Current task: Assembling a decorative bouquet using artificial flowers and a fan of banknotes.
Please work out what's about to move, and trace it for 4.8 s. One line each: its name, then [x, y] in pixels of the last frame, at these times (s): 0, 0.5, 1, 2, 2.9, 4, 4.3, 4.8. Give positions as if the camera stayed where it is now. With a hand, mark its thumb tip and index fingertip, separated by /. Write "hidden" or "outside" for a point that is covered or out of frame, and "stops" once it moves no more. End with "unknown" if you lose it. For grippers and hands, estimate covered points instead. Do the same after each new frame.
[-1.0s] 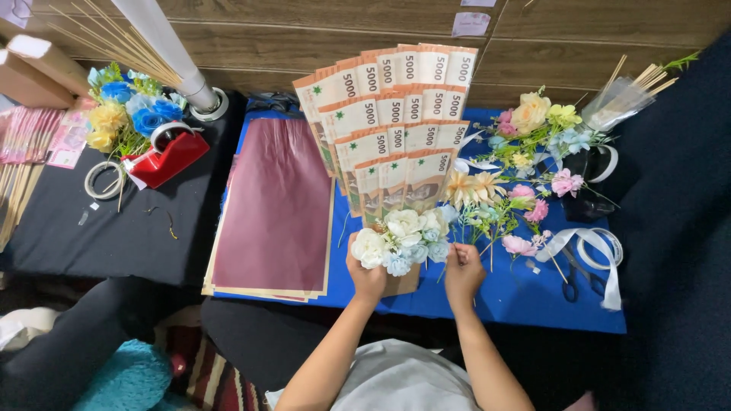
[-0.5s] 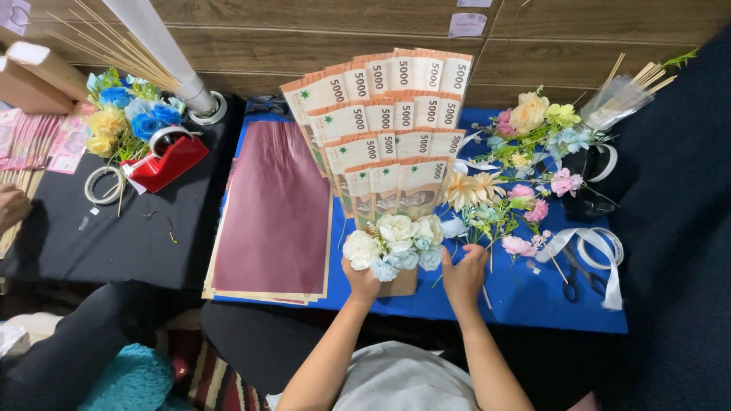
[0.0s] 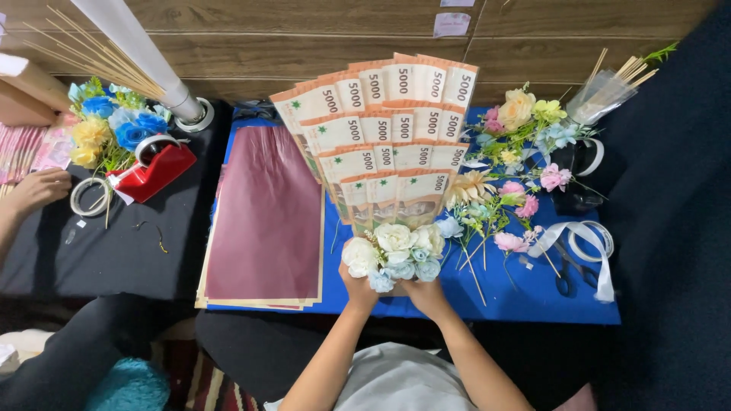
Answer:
banknote fan bouquet with white and blue flowers: [384, 174] [397, 170] [395, 165] [398, 163] [387, 167] [398, 163] [393, 166] [421, 164]
small blue flower sprig with buds: [382, 279] [391, 278] [388, 271] [378, 274] [361, 278] [362, 246] [359, 270] [302, 217]
left hand: [383, 250]/[366, 239] [386, 251]/[379, 250] [384, 245]/[379, 246] [388, 248]/[372, 237] [381, 258]/[364, 244] [389, 243]/[382, 241] [382, 243]/[377, 246] [319, 236]/[305, 234]
right hand: [395, 271]/[397, 247] [405, 270]/[408, 242] [402, 267]/[402, 249] [405, 263]/[400, 249] [405, 264]/[400, 251] [399, 265]/[413, 237] [396, 266]/[412, 236] [410, 259]/[428, 232]

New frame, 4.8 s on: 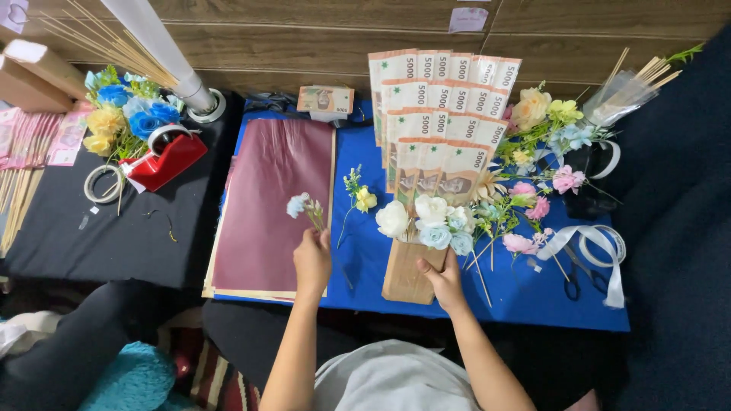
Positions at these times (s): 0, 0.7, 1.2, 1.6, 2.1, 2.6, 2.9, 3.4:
banknote fan bouquet with white and blue flowers: [433, 163] [415, 167] [398, 162] [363, 152] [377, 155] [381, 156] [388, 158] [407, 159]
pale blue rose with stem: [461, 227] [461, 227] [461, 227] [461, 227] [456, 230] [467, 230] [506, 227] [424, 294]
left hand: [328, 232]/[313, 229] [399, 241]/[393, 232] [392, 241]/[384, 227] [372, 236]/[363, 225] [384, 240]/[372, 231] [384, 237]/[371, 225] [388, 235]/[377, 226] [400, 237]/[390, 228]
right hand: [418, 258]/[437, 232] [410, 267]/[432, 234] [408, 262]/[422, 234] [464, 255]/[471, 257] [452, 253]/[458, 255] [455, 255]/[455, 253] [470, 255]/[473, 250] [415, 262]/[426, 256]

